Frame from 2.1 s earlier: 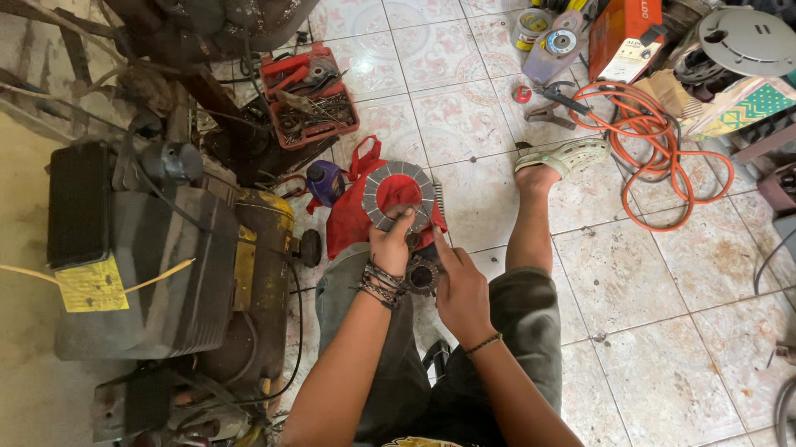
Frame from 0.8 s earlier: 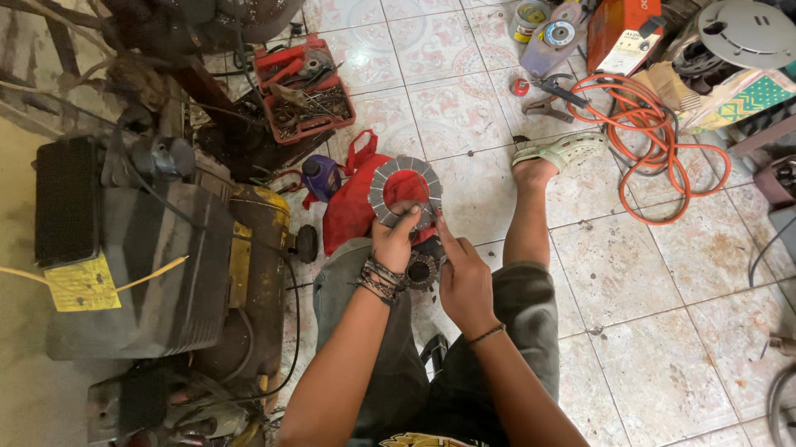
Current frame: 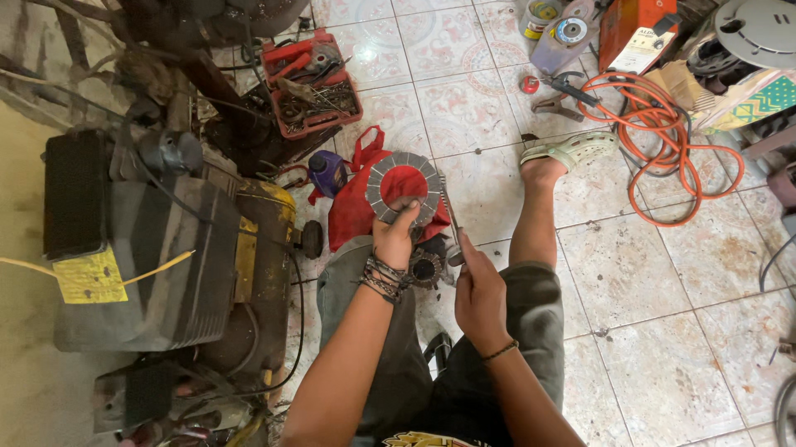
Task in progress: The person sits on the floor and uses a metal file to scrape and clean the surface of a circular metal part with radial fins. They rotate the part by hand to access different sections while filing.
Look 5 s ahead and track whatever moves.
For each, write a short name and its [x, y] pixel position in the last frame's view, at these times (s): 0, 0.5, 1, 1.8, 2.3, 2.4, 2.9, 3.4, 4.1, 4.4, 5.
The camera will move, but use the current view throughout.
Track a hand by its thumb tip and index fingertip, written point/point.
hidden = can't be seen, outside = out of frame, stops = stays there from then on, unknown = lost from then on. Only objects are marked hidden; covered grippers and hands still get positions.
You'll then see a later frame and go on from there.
grey segmented metal ring (clutch plate): [403, 189] [404, 189] [403, 189] [403, 192] [403, 191] [406, 191] [404, 188] [403, 189] [406, 187] [421, 195] [410, 192]
thin flat metal file blade: [459, 235] [456, 247] [456, 249] [453, 247] [448, 235] [446, 231] [446, 231] [447, 235] [469, 258] [501, 245] [471, 250]
left hand: [414, 203]/[412, 204] [409, 206]/[408, 207] [414, 205]/[413, 206] [415, 205]/[415, 208] [418, 203]/[417, 207] [420, 202]/[419, 206] [411, 201]/[411, 204] [415, 202]/[414, 203] [419, 200]/[419, 202] [437, 207]/[433, 209] [422, 206]/[423, 207]
right hand: [468, 270]/[463, 232] [469, 284]/[459, 243] [468, 287]/[456, 245] [465, 284]/[451, 239] [458, 273]/[446, 229] [458, 266]/[444, 223] [457, 267]/[443, 223] [460, 269]/[442, 227] [486, 297]/[468, 256] [506, 278]/[503, 245] [481, 281]/[475, 242]

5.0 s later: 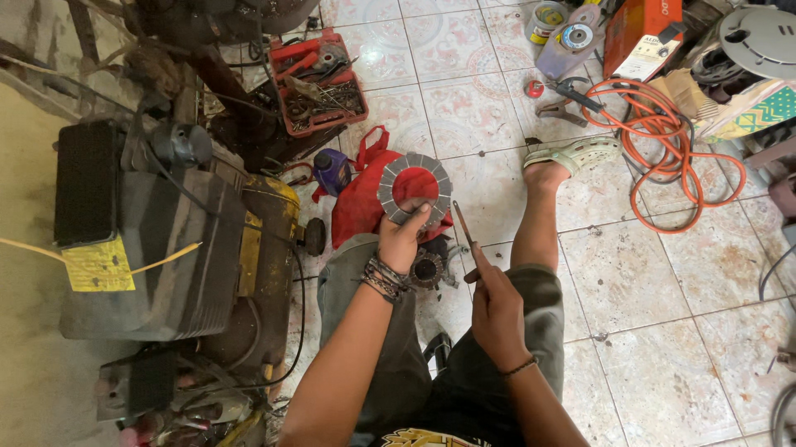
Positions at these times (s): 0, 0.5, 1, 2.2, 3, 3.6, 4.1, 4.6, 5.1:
grey segmented metal ring (clutch plate): [415, 191] [414, 190] [415, 191] [426, 200] [417, 196] [397, 184] [435, 201] [426, 194] [476, 129]
thin flat metal file blade: [475, 250] [466, 255] [468, 255] [462, 237] [452, 225] [462, 261] [506, 261] [507, 260] [546, 247]
left hand: [427, 205]/[428, 206] [423, 205]/[425, 206] [425, 206]/[426, 206] [444, 215]/[443, 217] [434, 207]/[432, 211] [405, 203]/[407, 207] [447, 213]/[446, 213] [437, 216]/[438, 213] [485, 159]/[487, 153]
right hand: [484, 281]/[480, 242] [479, 292]/[468, 251] [479, 294]/[468, 253] [470, 272]/[459, 229] [465, 261]/[448, 219] [483, 300]/[461, 258] [515, 285]/[507, 257] [512, 281]/[511, 248] [532, 253]/[576, 208]

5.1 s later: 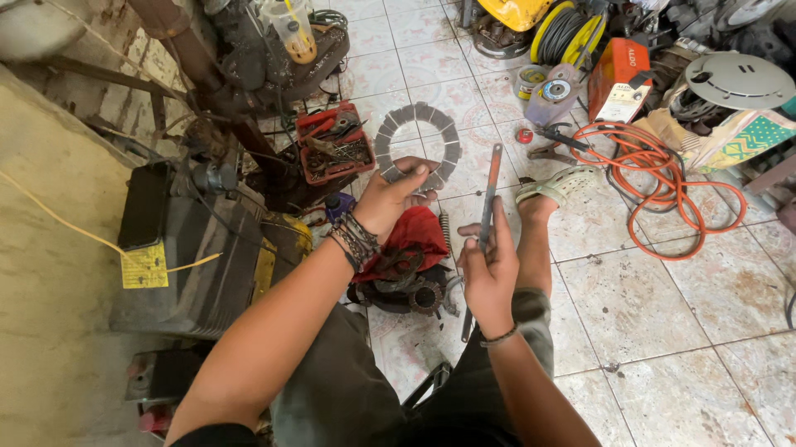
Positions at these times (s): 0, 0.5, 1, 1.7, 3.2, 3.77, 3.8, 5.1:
grey segmented metal ring (clutch plate): [418, 148] [412, 185] [396, 206] [394, 220] [384, 215] [387, 216] [387, 216] [394, 217]
thin flat metal file blade: [484, 236] [464, 193] [447, 203] [435, 253] [442, 262] [440, 263] [441, 263] [447, 258]
left hand: [425, 168]/[431, 166] [425, 202]/[430, 200] [409, 225]/[411, 224] [405, 229]/[407, 230] [397, 229]/[402, 236] [399, 228]/[403, 238] stops
right hand: [474, 243]/[502, 203] [453, 202]/[478, 164] [444, 215]/[459, 181] [445, 274]/[437, 247] [455, 290]/[442, 262] [454, 291]/[439, 261] [454, 291]/[439, 261] [455, 280]/[447, 254]

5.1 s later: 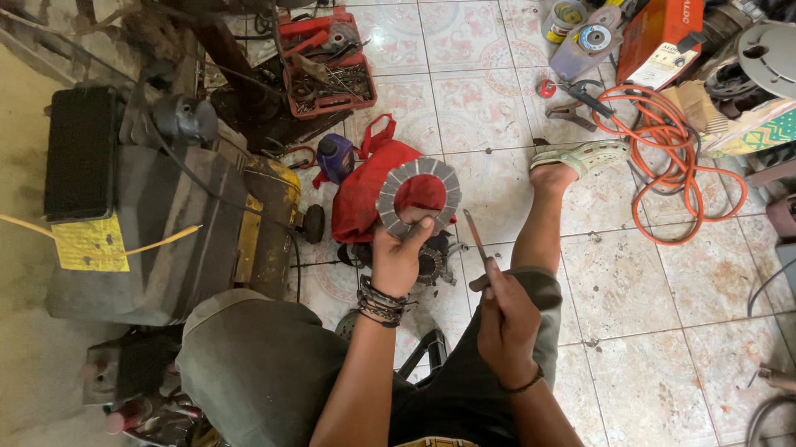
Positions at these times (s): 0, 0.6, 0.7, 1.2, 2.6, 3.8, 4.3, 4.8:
right hand: [491, 291]/[491, 264] [498, 283]/[503, 251] [489, 287]/[485, 255] [493, 302]/[483, 269] [497, 302]/[484, 269] [500, 303]/[489, 271] [500, 303]/[484, 267] [501, 303]/[490, 272]

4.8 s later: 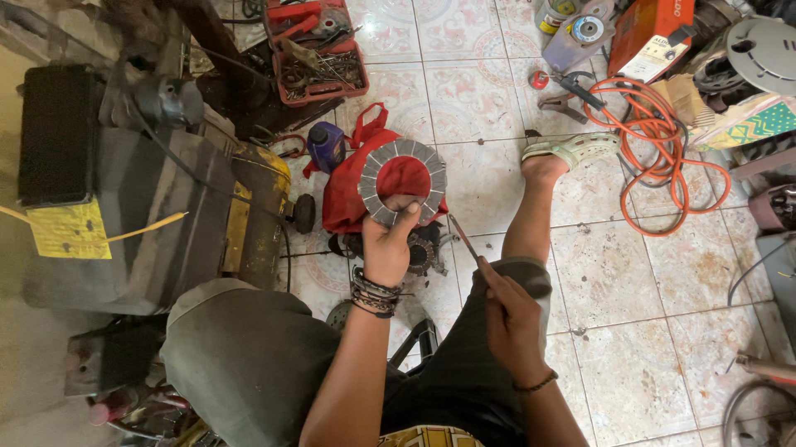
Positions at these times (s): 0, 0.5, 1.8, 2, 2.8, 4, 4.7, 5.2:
grey segmented metal ring (clutch plate): [403, 183] [412, 189] [399, 189] [424, 197] [477, 217] [450, 193] [446, 192] [423, 179]
thin flat metal file blade: [480, 262] [472, 254] [455, 254] [466, 243] [530, 223] [473, 264] [465, 257] [465, 270]
left hand: [414, 205]/[421, 209] [427, 211]/[434, 218] [414, 211]/[417, 223] [437, 217]/[442, 230] [477, 240]/[476, 237] [435, 210]/[417, 235] [430, 207]/[430, 238] [408, 196]/[415, 230]
right hand: [493, 292]/[483, 262] [483, 285]/[473, 252] [467, 287]/[456, 253] [473, 272]/[464, 235] [518, 231]/[555, 191] [480, 291]/[473, 258] [474, 288]/[464, 251] [479, 306]/[465, 267]

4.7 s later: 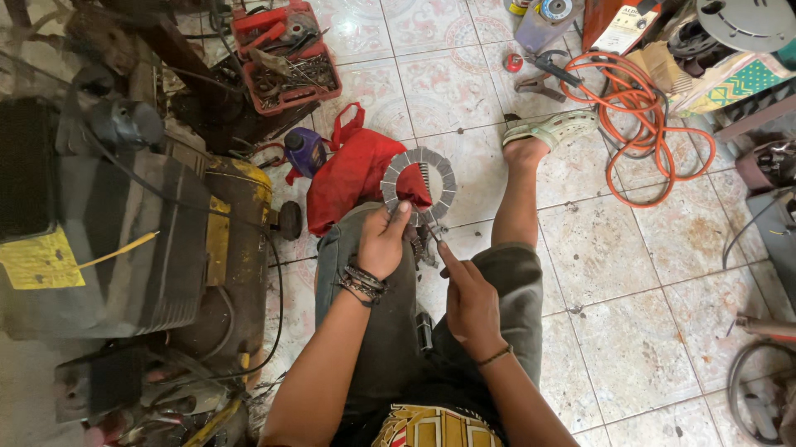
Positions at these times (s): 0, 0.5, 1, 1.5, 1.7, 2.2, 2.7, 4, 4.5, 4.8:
grey segmented metal ring (clutch plate): [419, 186] [394, 176] [401, 177] [400, 176] [407, 178] [391, 172] [400, 175] [393, 172] stops
left hand: [404, 203]/[408, 234] [381, 194]/[391, 228] [389, 196]/[401, 228] [389, 196]/[402, 226] [395, 197]/[405, 227] [377, 197]/[390, 225] [389, 196]/[402, 210] [402, 201]/[381, 235] [392, 202]/[395, 231] [391, 206]/[403, 218]
right hand: [455, 279]/[441, 244] [464, 297]/[445, 259] [459, 288]/[446, 255] [454, 280]/[444, 246] [452, 274]/[443, 237] [446, 273]/[432, 240] [456, 287]/[452, 255] [442, 288]/[437, 246] stops

